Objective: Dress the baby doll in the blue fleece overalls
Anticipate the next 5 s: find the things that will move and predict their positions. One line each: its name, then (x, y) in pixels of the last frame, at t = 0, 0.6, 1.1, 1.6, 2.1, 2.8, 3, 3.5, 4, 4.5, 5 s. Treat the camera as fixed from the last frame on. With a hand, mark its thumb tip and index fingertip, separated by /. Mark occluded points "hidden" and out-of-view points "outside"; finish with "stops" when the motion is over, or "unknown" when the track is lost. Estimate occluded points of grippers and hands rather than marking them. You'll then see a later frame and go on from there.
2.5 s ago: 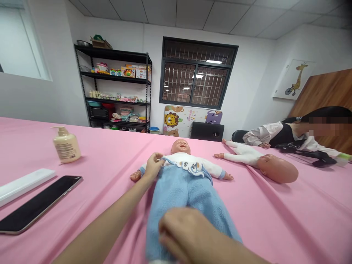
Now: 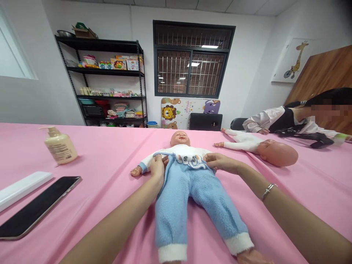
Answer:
blue fleece overalls: (188, 188) (194, 185) (196, 180) (197, 187) (190, 187) (192, 183) (193, 182) (186, 183) (188, 185) (188, 183) (185, 186)
left hand: (160, 155)/(164, 155) (172, 164)/(169, 160) (177, 167)/(176, 159) (175, 160)/(174, 148) (173, 164)/(168, 162) (147, 148)/(147, 150) (176, 162)/(173, 162) (165, 153)/(167, 156) (166, 172)/(167, 169) (167, 168)/(173, 164) (160, 161)/(159, 157)
right hand: (206, 167)/(207, 165) (186, 140)/(182, 131) unknown

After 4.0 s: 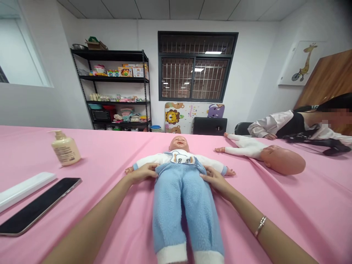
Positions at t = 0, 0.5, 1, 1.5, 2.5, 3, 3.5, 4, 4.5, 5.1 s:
blue fleece overalls: (183, 191) (184, 189) (181, 192) (183, 195) (183, 194) (184, 190) (182, 191) (185, 191) (188, 193) (187, 197)
left hand: (162, 176)/(163, 174) (163, 173)/(170, 169) (157, 165)/(155, 161) (173, 164)/(165, 172) (165, 169)/(163, 174) (169, 170)/(169, 167) (158, 173)/(160, 174) (181, 163)/(185, 160) (194, 163)/(198, 158) (203, 163)/(207, 152)
right hand: (200, 175)/(198, 167) (202, 169)/(198, 166) (202, 176)/(202, 174) (203, 174)/(200, 174) (201, 170)/(203, 177) unknown

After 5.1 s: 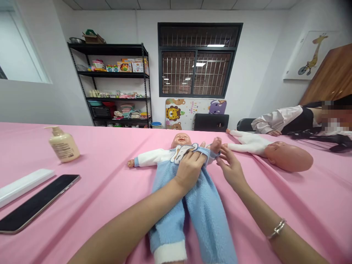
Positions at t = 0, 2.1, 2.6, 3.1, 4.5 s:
blue fleece overalls: (188, 194) (187, 192) (183, 190) (182, 190) (186, 190)
left hand: (204, 160)/(209, 148) (189, 159)/(194, 155) (161, 155)/(157, 163) (162, 157)/(165, 159) (160, 156)/(159, 164)

